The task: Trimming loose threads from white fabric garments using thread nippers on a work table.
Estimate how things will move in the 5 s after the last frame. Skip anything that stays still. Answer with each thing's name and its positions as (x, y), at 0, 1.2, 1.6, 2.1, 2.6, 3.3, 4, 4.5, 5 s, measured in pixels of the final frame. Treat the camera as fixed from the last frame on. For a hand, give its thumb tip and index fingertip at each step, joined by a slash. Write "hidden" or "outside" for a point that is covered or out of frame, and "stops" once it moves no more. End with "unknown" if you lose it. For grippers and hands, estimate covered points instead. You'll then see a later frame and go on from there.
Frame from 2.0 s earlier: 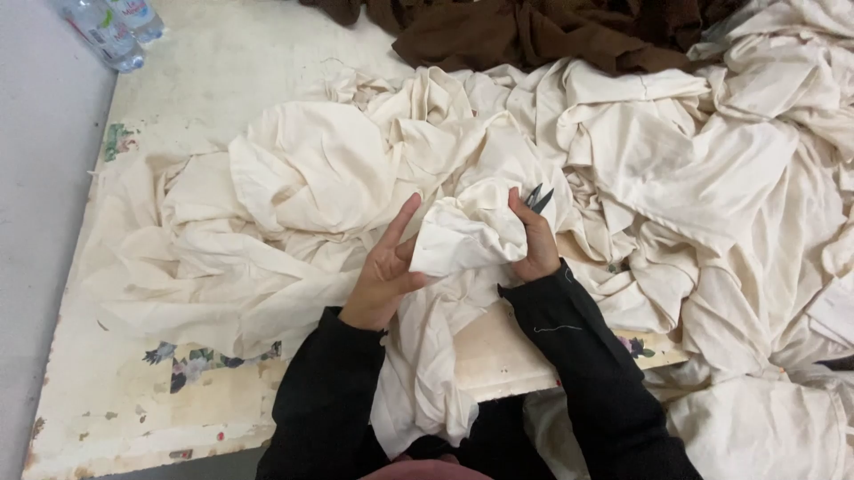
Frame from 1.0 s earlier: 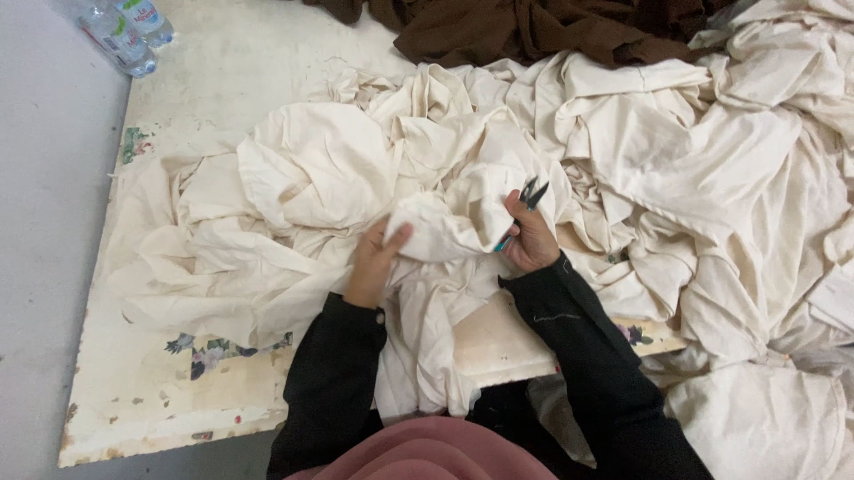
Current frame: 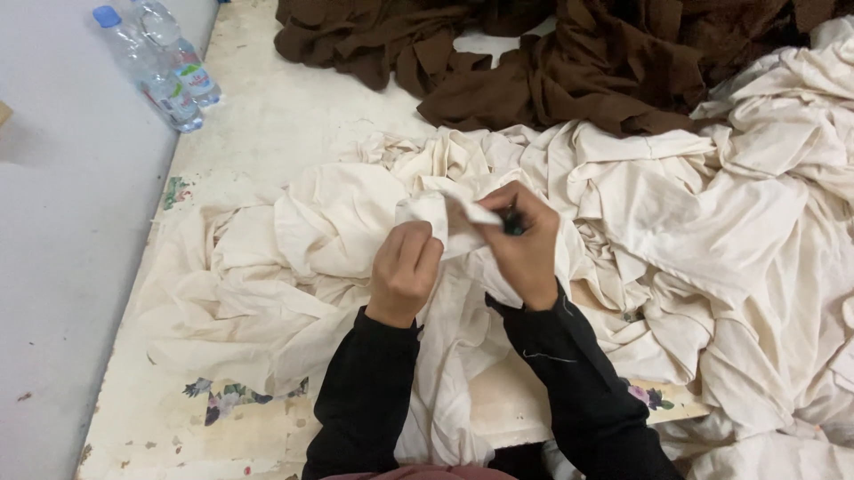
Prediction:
black and teal thread nippers: (511, 220) (502, 231) (501, 237) (496, 250) (453, 325) (573, 232) (733, 269) (548, 278) (563, 269)
white long-sleeved shirt: (427, 253) (433, 270) (436, 280) (450, 292) (381, 306) (377, 292) (387, 303) (371, 300) (389, 292)
left hand: (420, 227)/(434, 251) (452, 238)/(436, 224) (447, 238)/(441, 245) (448, 252)/(445, 258) (286, 313)/(270, 311) (260, 328)/(240, 319) unknown
right hand: (461, 210)/(471, 207) (453, 240)/(456, 227) (458, 247)/(454, 240) (459, 240)/(457, 243) (412, 331)/(406, 303) (559, 239)/(547, 210) (683, 232)/(725, 250) (540, 280)/(534, 263) (759, 128)/(769, 120)

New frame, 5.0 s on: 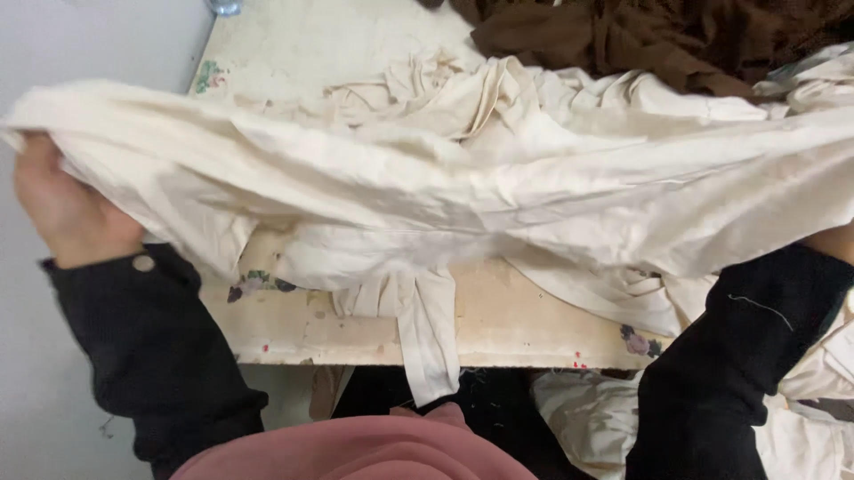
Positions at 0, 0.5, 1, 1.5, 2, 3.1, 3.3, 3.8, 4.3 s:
black and teal thread nippers: (600, 206) (625, 193) (538, 219) (626, 129) (563, 154) (574, 133) (628, 167) (601, 143) (574, 127)
white long-sleeved shirt: (434, 193) (435, 211) (445, 191) (476, 130) (481, 131) (470, 137) (474, 134) stops
left hand: (56, 107)/(80, 90) (362, 266)/(357, 278) (492, 241)/(472, 191) (498, 134)/(466, 112) (503, 152)/(492, 123) (487, 183)/(491, 154) (496, 178)/(492, 141) (503, 157)/(495, 122) (499, 158)/(498, 131)
right hand: (823, 100)/(836, 93) (605, 191)/(587, 179) (506, 224)/(519, 221) (568, 124)/(564, 119) (524, 135)/(527, 146) (530, 151)/(560, 106) (581, 143)/(567, 166) (555, 142)/(578, 123) (550, 124)/(567, 106)

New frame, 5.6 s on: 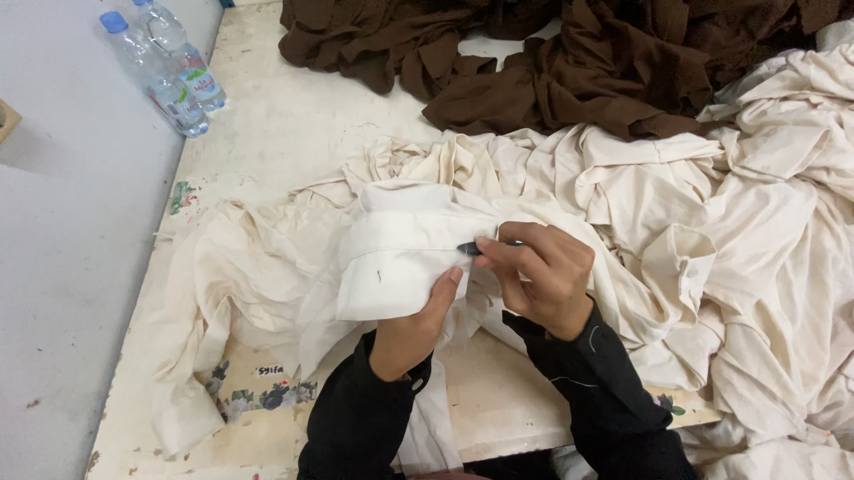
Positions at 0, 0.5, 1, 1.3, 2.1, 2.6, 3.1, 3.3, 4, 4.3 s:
black and teal thread nippers: (488, 248) (609, 246) (559, 217) (524, 299) (515, 276) (523, 274) (504, 250) (501, 247) (548, 249) (541, 217)
white long-sleeved shirt: (420, 251) (419, 245) (427, 244) (426, 247) (426, 253) (430, 253) (426, 261) (427, 263) (429, 266) (432, 246)
left hand: (451, 285)/(457, 265) (454, 280)/(437, 249) (401, 250)/(395, 215) (435, 276)/(431, 245) (425, 287)/(424, 262) (464, 301)/(461, 276) (456, 310)/(454, 287) (457, 310)/(458, 295) (488, 301)/(458, 258) (399, 240)/(380, 208)
right hand: (480, 252)/(480, 240) (554, 242)/(547, 263) (520, 196)/(535, 202) (465, 304)/(486, 302) (471, 260)/(480, 235) (483, 261)/(483, 268) (485, 257)/(495, 231) (487, 250)/(490, 232) (506, 241)/(523, 169) (503, 202)/(503, 196)

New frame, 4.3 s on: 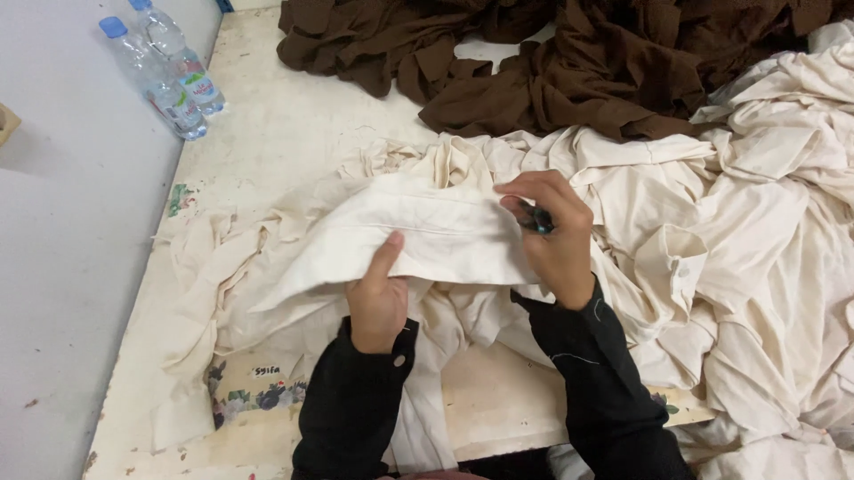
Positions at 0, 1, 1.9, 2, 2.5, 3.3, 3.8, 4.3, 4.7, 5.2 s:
black and teal thread nippers: (534, 217) (491, 238) (526, 259) (530, 258) (506, 225) (526, 230) (495, 276) (539, 245) (555, 215) (481, 307)
left hand: (395, 242)/(375, 210) (429, 270)/(424, 239) (375, 332)/(377, 313) (375, 335)/(378, 317) (377, 336)/(380, 322) (454, 253)/(461, 238) (457, 258)/(466, 247) (431, 299)/(448, 282) (360, 261)/(371, 208) (456, 303)/(463, 261)
right hand: (495, 203)/(496, 197) (478, 234)/(478, 229) (481, 233)/(487, 225) (494, 226)/(491, 232) (490, 232)/(504, 208) (482, 221)/(505, 212) (455, 256)/(467, 238) (508, 242)/(499, 204) (523, 198)/(525, 197) (427, 293)/(428, 268)

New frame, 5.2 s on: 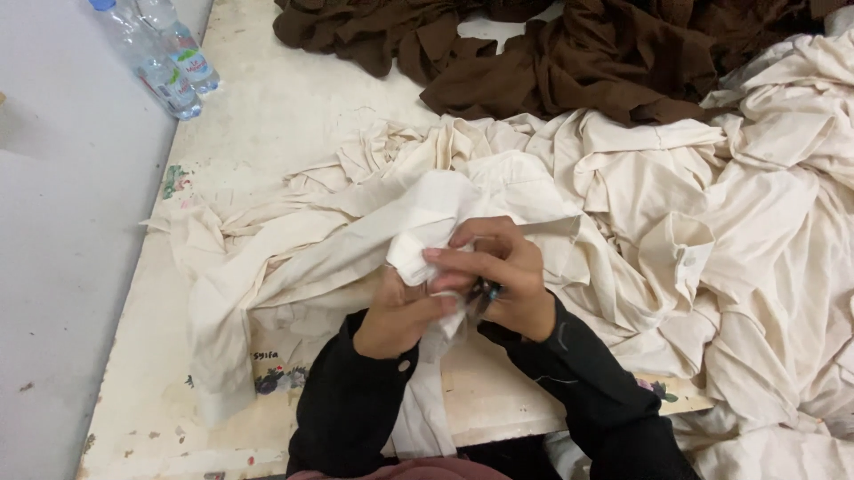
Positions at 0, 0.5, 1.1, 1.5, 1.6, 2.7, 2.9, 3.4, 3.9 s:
black and teal thread nippers: (483, 296) (526, 303) (493, 300) (494, 278) (484, 272) (468, 290) (533, 274) (455, 276) (471, 312)
white long-sleeved shirt: (420, 233) (418, 237) (415, 240) (417, 241) (416, 242) (410, 240) stops
left hand: (458, 292)/(465, 248) (390, 260)/(424, 209) (418, 277)/(454, 233) (401, 287)/(429, 237) (401, 288)/(430, 235) (432, 275)/(447, 257) (402, 271)/(425, 209) (407, 283)/(423, 219) (438, 285)/(458, 229)
right hand: (428, 281)/(429, 255) (482, 303)/(480, 303) (445, 289)/(439, 297) (473, 318)/(472, 273) (461, 300)/(465, 251) (448, 282)/(446, 278) (497, 296)/(490, 277) (443, 284)/(442, 268) (447, 287)/(440, 289)

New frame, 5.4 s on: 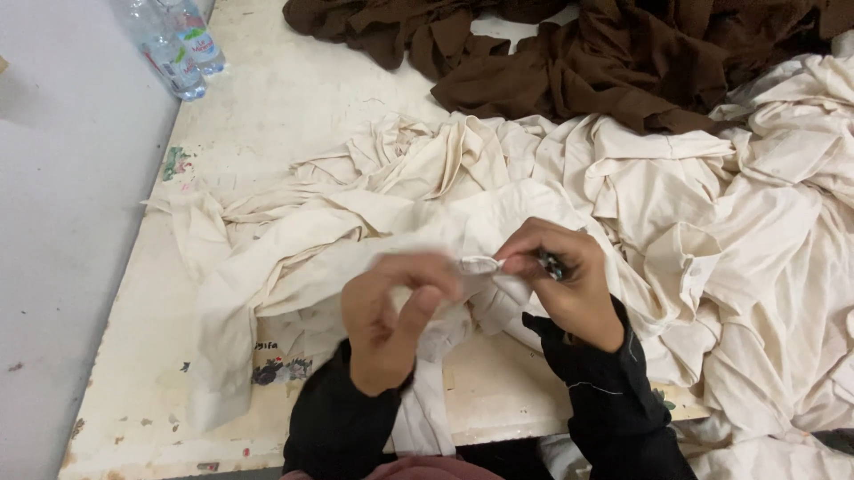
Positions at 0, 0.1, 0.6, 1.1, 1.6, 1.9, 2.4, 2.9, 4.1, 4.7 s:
black and teal thread nippers: (550, 264) (550, 262) (547, 274) (530, 256) (532, 264) (530, 280) (555, 278) (497, 280) (606, 258) (622, 280)
white long-sleeved shirt: (434, 240) (454, 246) (450, 247) (450, 245) (456, 238) (453, 239) (456, 244) stops
left hand: (464, 296)/(464, 266) (492, 292)/(461, 228) (487, 249)/(474, 256) (478, 256)/(476, 243) (474, 258)/(491, 241) (477, 262)/(489, 243) (493, 268)/(481, 283) (479, 265)/(455, 297) (416, 238)/(420, 275) (440, 253)/(454, 289)
right hand: (500, 257)/(496, 263) (502, 262)/(501, 271) (516, 240)/(507, 241) (498, 268)/(519, 228) (504, 263)/(506, 245) (495, 289)/(511, 251) (501, 257)/(494, 265) (479, 289)/(479, 258) (542, 219)/(546, 212) (543, 264)/(539, 251)

